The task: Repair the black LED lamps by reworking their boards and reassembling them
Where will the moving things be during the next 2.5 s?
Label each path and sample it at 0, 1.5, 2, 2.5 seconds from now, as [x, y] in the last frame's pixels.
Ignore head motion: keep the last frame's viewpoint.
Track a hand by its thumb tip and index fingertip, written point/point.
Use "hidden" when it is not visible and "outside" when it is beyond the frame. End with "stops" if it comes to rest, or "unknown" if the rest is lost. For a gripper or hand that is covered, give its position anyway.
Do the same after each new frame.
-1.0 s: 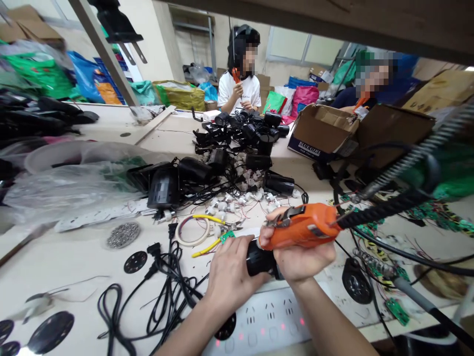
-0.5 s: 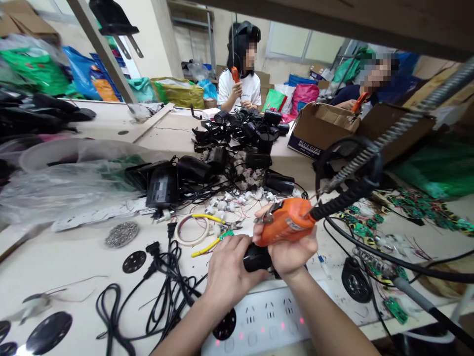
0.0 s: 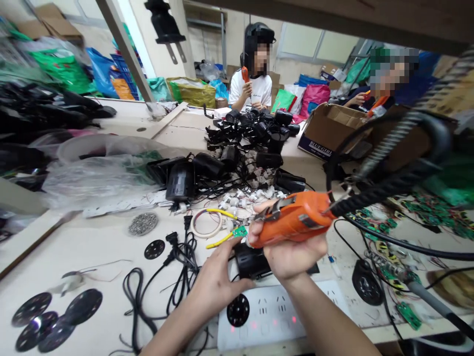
orange electric screwdriver: hidden [279, 254] [357, 217] [360, 204]
black lamp housing with cord: [252, 261] [244, 263] [260, 259] [262, 262]
left hand: [247, 279]/[241, 238] [251, 279]/[246, 254] [257, 278]/[246, 245] [228, 298]/[227, 301]

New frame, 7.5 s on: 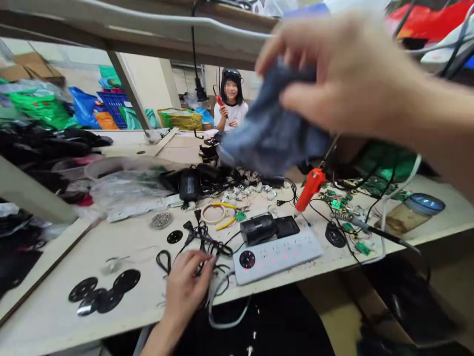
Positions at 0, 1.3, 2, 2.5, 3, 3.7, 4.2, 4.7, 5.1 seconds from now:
black perforated disc: [247, 259] [243, 264] [241, 263] [216, 276] [216, 272] [215, 275] [218, 277] stops
blue-gray cloth: hidden [257, 254] [255, 253] [248, 266] [246, 273] [289, 262] [256, 264] [264, 293] [227, 299]
left hand: [212, 260]/[213, 262] [238, 259]/[237, 251] [235, 261]/[233, 252] [208, 271]/[199, 268] [213, 272]/[203, 272] [211, 276]/[200, 275] [216, 278]/[204, 276] stops

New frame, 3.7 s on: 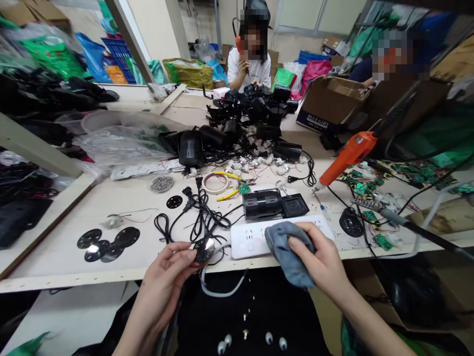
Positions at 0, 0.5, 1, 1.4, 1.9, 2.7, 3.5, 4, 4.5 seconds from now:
black perforated disc: [204, 249] [208, 252] [209, 251] [210, 251] [208, 249] [218, 229] [219, 228] [130, 235] [144, 251]
blue-gray cloth: [289, 251] [253, 243] [258, 272] [218, 270] [260, 263] [255, 279] [267, 270] [188, 194] [89, 199]
left hand: [198, 251]/[190, 246] [204, 253]/[195, 248] [205, 253]/[196, 249] [205, 252]/[196, 247] [204, 252]/[193, 248] [214, 234]/[202, 230] [214, 229]/[206, 230] [128, 250]/[117, 247] [105, 297]/[134, 282]
right hand: [286, 239]/[283, 234] [251, 260]/[248, 237] [270, 281]/[253, 269] [234, 275]/[225, 271] [263, 266]/[256, 259] [251, 273]/[248, 270] [257, 257]/[257, 258] [178, 187]/[183, 180] [143, 177]/[148, 172]

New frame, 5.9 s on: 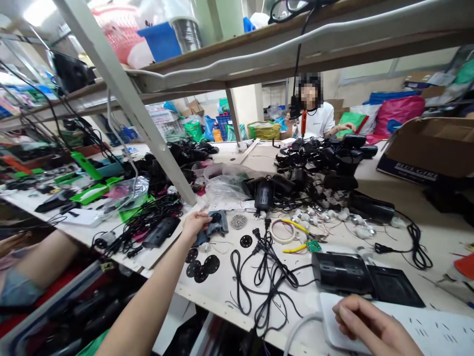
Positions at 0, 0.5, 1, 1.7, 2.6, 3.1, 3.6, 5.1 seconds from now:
black perforated disc: hidden [203, 227] [220, 223] [306, 292] [363, 325] outside hidden hidden
left hand: [210, 210]/[209, 211] [198, 228]/[197, 225] [212, 234]/[212, 237] [283, 313]/[288, 317] [312, 324]/[321, 320] [307, 303]/[323, 314] [314, 306]/[326, 312] [310, 301]/[322, 309]

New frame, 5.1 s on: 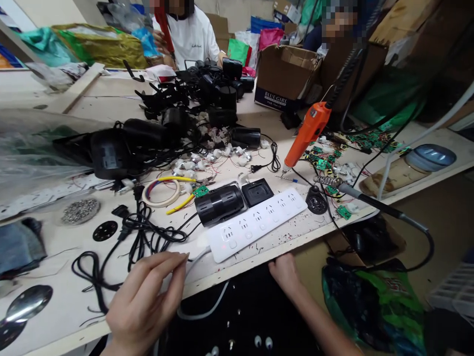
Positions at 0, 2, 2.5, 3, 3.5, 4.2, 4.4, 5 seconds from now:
black perforated disc: hidden [281, 222] [201, 262] [107, 261] [114, 252] [155, 201] [143, 199] [157, 194]
right hand: [271, 260]/[266, 254] [295, 217]/[275, 207] [204, 279]/[180, 248] [97, 276]/[75, 260] [104, 263]/[82, 250] [154, 207]/[135, 195] [146, 204]/[130, 195] [184, 176]/[177, 166]

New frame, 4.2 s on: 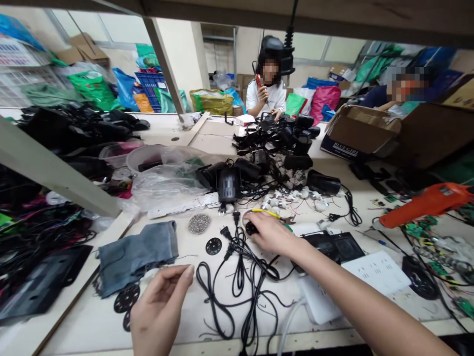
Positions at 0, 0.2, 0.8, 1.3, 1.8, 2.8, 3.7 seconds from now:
black perforated disc: [252, 227] [241, 222] [252, 221] stops
white power strip: [357, 284] [357, 284] [357, 284] [369, 285] [366, 284] [354, 289] [333, 302]
left hand: [193, 269]/[187, 271] [202, 269]/[195, 270] [233, 290]/[219, 287] [319, 272]/[315, 251] [317, 260]/[307, 232] [290, 310]/[295, 303] [297, 276]/[284, 252]
right hand: [256, 234]/[244, 220] [248, 229]/[237, 218] [320, 224]/[315, 214] [390, 286]/[383, 288] [404, 284]/[396, 284] [394, 269]/[384, 260] [402, 218]/[415, 205]

